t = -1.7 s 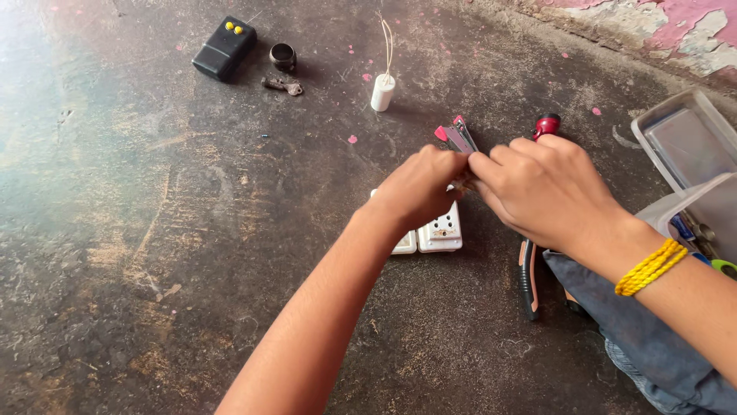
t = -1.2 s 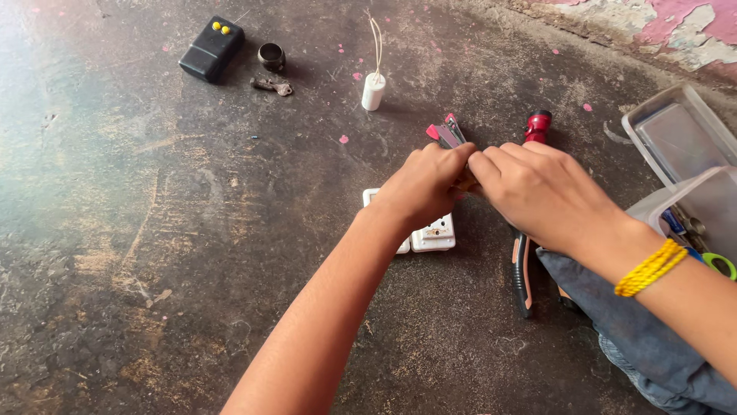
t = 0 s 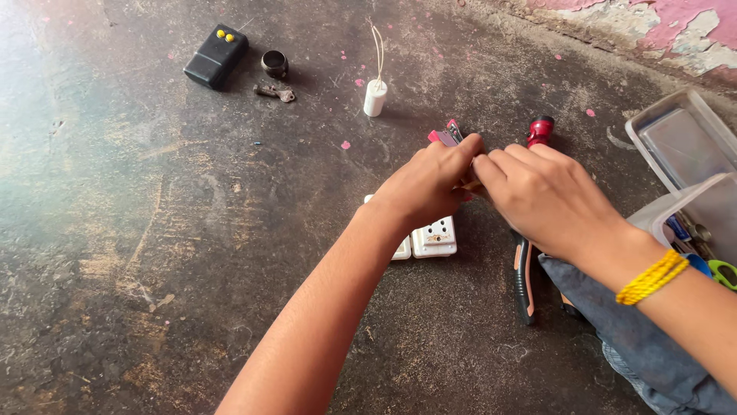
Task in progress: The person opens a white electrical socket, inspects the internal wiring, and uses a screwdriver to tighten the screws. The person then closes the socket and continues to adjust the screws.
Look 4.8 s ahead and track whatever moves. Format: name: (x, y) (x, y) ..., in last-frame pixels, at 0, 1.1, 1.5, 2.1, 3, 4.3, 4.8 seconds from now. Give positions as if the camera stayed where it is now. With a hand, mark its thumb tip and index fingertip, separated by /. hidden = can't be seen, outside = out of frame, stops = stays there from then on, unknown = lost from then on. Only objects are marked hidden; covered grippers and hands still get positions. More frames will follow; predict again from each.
red and amber screwdriver: (471, 184) hidden hidden (487, 214) (472, 229) (456, 235) (451, 238)
left hand: (474, 188)/(475, 155) (461, 192)/(469, 155) (470, 208)/(461, 180) (438, 254)/(429, 190) (434, 260)/(417, 180) stops
right hand: (489, 184)/(493, 174) (466, 186)/(488, 165) (463, 186)/(489, 184) (517, 217)/(500, 206) (484, 237)/(483, 220) (464, 246)/(470, 224) (457, 240)/(489, 227)

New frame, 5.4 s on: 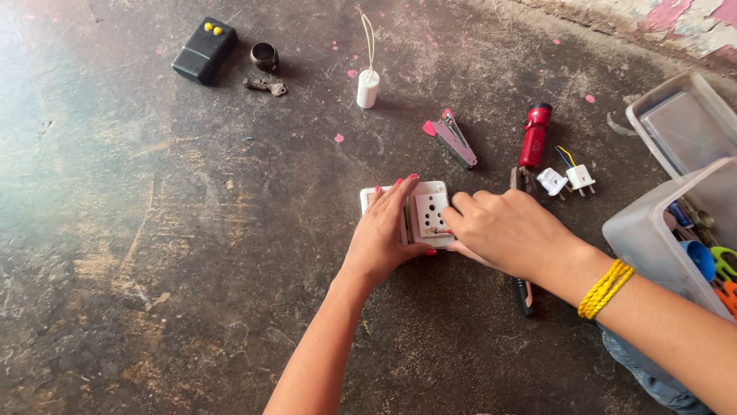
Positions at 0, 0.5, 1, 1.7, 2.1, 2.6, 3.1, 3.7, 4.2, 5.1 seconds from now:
white electrical socket box: (409, 216) (409, 217) (421, 207) (429, 209) (416, 209) (425, 208) (411, 215) (412, 224) (397, 219) (421, 222)
red and amber screwdriver: (450, 233) (460, 205) (404, 266) (404, 266) (404, 266) (404, 266) (404, 266) (404, 266) (404, 266) (497, 215)
left hand: (430, 254)/(412, 175) (432, 256)/(415, 177) (443, 246)/(416, 159) (401, 237)/(387, 202) (399, 233)/(385, 201) (400, 235)/(389, 209) (393, 208)/(395, 212) (359, 179)/(378, 200) (349, 164)/(363, 197) (424, 229)/(408, 180)
right hand: (457, 247)/(461, 220) (473, 206)/(503, 216) (477, 216)/(488, 200) (463, 215)/(469, 195) (446, 227)/(448, 193) (459, 220)/(456, 193) (415, 272)/(420, 208) (442, 235)/(429, 219) (444, 206)/(413, 209) (511, 229)/(506, 210)

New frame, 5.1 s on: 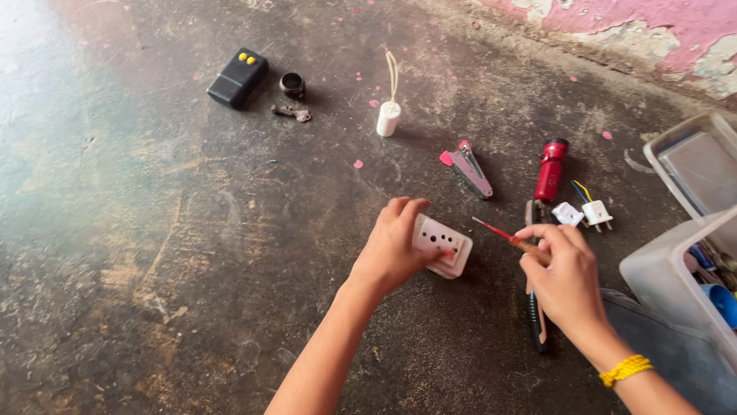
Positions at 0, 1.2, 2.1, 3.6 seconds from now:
white electrical socket box: (439, 246) (440, 246) (419, 202) (385, 209)
red and amber screwdriver: (515, 241) (484, 250) (467, 240) (421, 230)
red flashlight: (550, 169) (550, 169) (557, 171) (414, 193)
left hand: (441, 252)/(426, 204) (420, 262)/(436, 213) (414, 237)/(402, 159) (382, 250)/(372, 173)
right hand: (529, 256)/(524, 236) (493, 249)/(507, 248) (540, 180)/(575, 168) (434, 244)/(426, 227)

